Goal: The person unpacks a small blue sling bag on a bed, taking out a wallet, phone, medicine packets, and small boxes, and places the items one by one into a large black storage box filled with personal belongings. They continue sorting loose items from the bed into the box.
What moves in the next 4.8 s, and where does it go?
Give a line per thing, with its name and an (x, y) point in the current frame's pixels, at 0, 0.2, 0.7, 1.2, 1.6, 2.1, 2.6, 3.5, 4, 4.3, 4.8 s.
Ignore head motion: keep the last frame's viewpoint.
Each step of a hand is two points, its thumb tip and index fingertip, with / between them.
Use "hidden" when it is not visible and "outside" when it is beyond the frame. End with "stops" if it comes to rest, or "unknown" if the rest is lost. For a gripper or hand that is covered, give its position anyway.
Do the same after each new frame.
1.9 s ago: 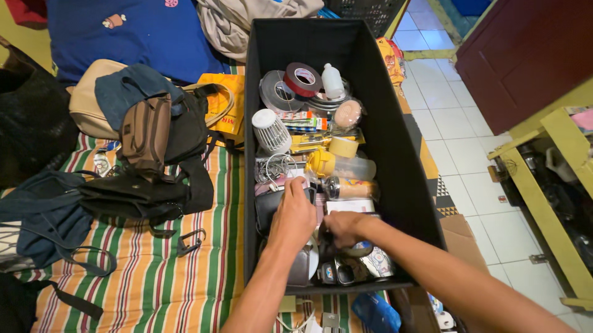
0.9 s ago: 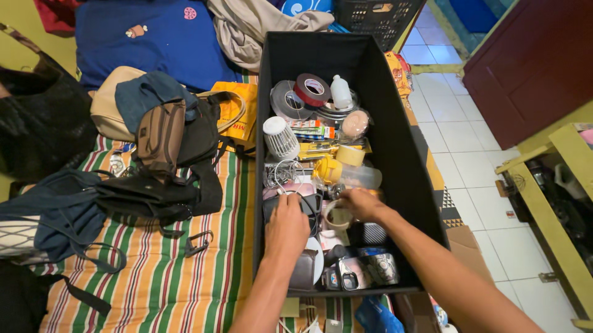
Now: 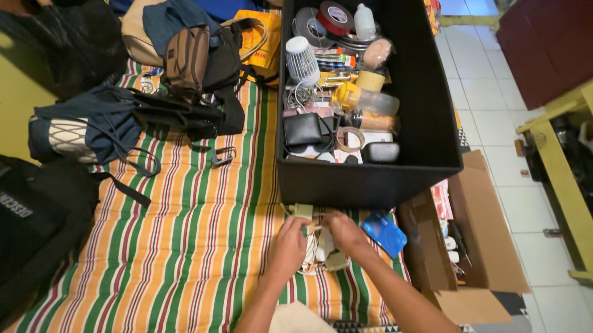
white charger with cable: (310, 248) (311, 256) (275, 256) (271, 255) (306, 259) (302, 249) (295, 231) (335, 115) (333, 129) (333, 135) (334, 143)
coiled white cable: (335, 261) (335, 261) (335, 261) (312, 261) (337, 265) (357, 259) (367, 112) hidden hidden (376, 129) (376, 129)
flat white plastic piece: (325, 242) (325, 242) (325, 242) (325, 242) (325, 242) (332, 238) (336, 230) (346, 83) (345, 100) (343, 104) (364, 153)
left hand: (301, 234)/(306, 220) (311, 242)/(312, 209) (254, 230)/(258, 222) (257, 225)/(269, 230) (310, 231)/(313, 237) (328, 250)/(319, 231) (328, 235)/(329, 215) (333, 82)/(324, 87) (335, 97)/(327, 99) (336, 100)/(328, 104) (325, 111)/(323, 119)
right hand: (332, 230)/(321, 223) (318, 233)/(314, 230) (303, 260)/(309, 246) (300, 250)/(307, 239) (342, 274)/(338, 255) (345, 267)/(356, 246) (354, 118)/(365, 104) (374, 137)/(375, 127) (368, 144)/(360, 124) (347, 118)/(341, 105) (355, 140)/(352, 137)

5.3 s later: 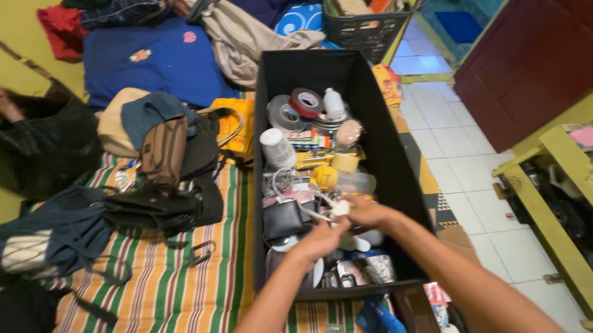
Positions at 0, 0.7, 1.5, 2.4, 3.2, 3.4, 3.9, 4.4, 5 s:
white charger with cable: (337, 211) (387, 241) stops
small grey packet: outside outside outside (304, 328) (367, 326) (369, 318) (375, 299) (377, 258) (380, 189)
flat blue packet: (378, 317) (378, 317) (378, 317) (378, 317) (378, 317) (387, 306) (426, 297) (477, 285) (448, 300)
small black clip: (202, 253) (202, 253) (202, 253) (235, 252) outside outside (352, 311) (445, 330) (335, 238)
left hand: (346, 219)/(338, 214) (173, 280)/(177, 272) (224, 312)/(215, 296) (231, 268)/(229, 259) outside outside (344, 298)/(350, 283) (414, 303)/(415, 293) (330, 225)/(322, 213)
right hand: (339, 218)/(335, 210) (204, 281)/(202, 276) (253, 327)/(248, 323) (300, 332)/(303, 323) (366, 306)/(366, 312) (373, 316)/(387, 305) (383, 314)/(391, 320) (492, 287)/(497, 297) (397, 184)/(404, 180)

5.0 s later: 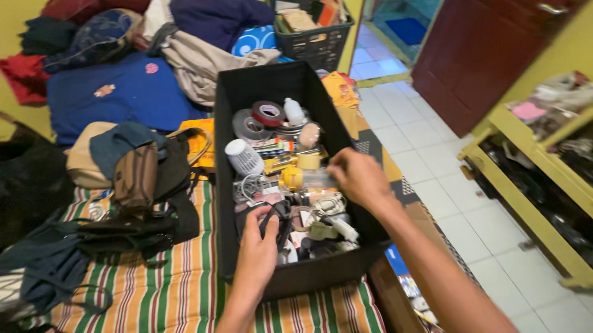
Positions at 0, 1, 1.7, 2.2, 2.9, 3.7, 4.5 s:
small grey packet: (320, 178) (269, 212) hidden hidden hidden hidden hidden
blue sling bag with white laced panel: (42, 268) (42, 268) (42, 268) (42, 268) (42, 268) (36, 270) (19, 279)
small black shoulder bag: (130, 240) (130, 240) (130, 240) (130, 240) (130, 240) (130, 240) (103, 232)
left hand: (274, 214)/(267, 206) (284, 227)/(259, 202) (195, 258)/(185, 246) outside outside outside (110, 272)/(88, 253)
right hand: (330, 170)/(337, 166) (277, 218)/(263, 211) (240, 211)/(244, 203) outside outside (50, 296)/(71, 284) (116, 237)/(137, 232)

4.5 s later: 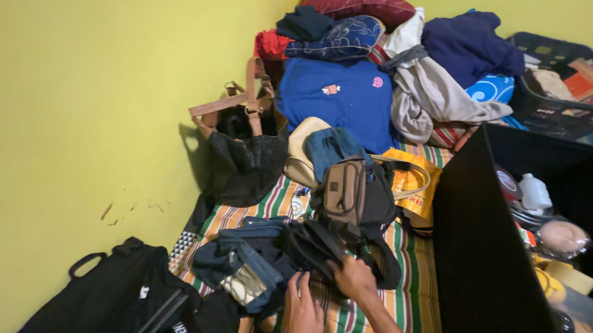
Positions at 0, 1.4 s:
small black shoulder bag: (317, 250) (359, 327)
left hand: (319, 300)/(307, 269) outside
right hand: (328, 263)/(341, 263) outside

